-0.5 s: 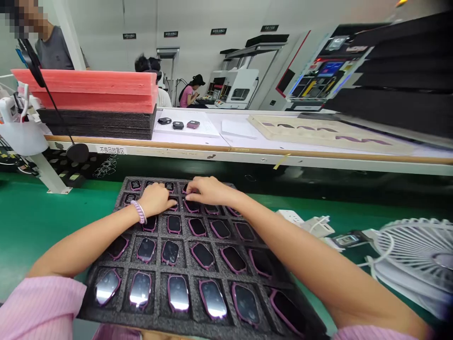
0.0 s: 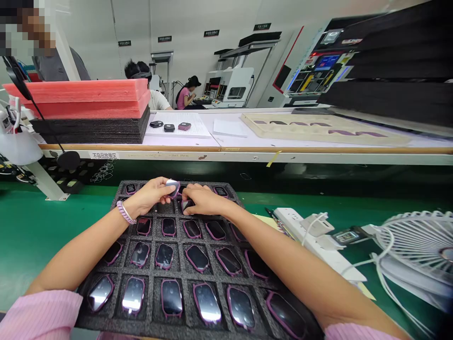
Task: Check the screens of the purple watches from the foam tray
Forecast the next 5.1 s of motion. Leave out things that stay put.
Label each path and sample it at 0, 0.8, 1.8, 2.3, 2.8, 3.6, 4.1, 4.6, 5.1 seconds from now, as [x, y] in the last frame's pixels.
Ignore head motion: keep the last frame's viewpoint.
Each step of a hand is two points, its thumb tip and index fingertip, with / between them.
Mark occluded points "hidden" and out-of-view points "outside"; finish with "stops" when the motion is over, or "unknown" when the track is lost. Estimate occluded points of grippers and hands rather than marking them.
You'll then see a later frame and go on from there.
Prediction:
purple smartwatch body: [173, 188] [162, 194] [161, 195] [161, 195] [162, 195] [161, 195] [162, 196] [162, 197] [162, 193]
purple smartwatch body: [187, 203] [178, 194] [179, 197] [179, 197] [179, 200] [180, 201] [180, 201] [181, 201] [181, 195]
left hand: [179, 189]/[173, 190] [166, 200]/[167, 191] [166, 200]/[167, 188] [167, 199]/[167, 188] [169, 199]/[167, 188] [167, 200]/[167, 187] [168, 200]/[168, 188] [169, 201]/[169, 189] [171, 195]/[165, 184]
right hand: [185, 210]/[185, 204] [179, 199]/[175, 188] [183, 201]/[175, 188] [184, 201]/[175, 189] [184, 204]/[174, 192] [185, 205]/[175, 193] [185, 205]/[175, 194] [185, 205]/[175, 194] [184, 196]/[176, 187]

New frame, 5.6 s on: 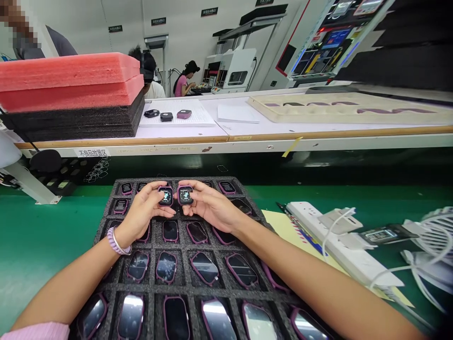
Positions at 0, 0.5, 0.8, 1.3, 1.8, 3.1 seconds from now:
left hand: [168, 191]/[166, 184] [167, 195]/[166, 184] [169, 199]/[167, 182] [172, 201]/[168, 189] [171, 206]/[167, 187] [170, 200]/[170, 190]
right hand: [188, 194]/[180, 185] [186, 202]/[180, 187] [185, 201]/[179, 188] [185, 208]/[178, 190] [185, 210]/[179, 189] [185, 202]/[179, 190]

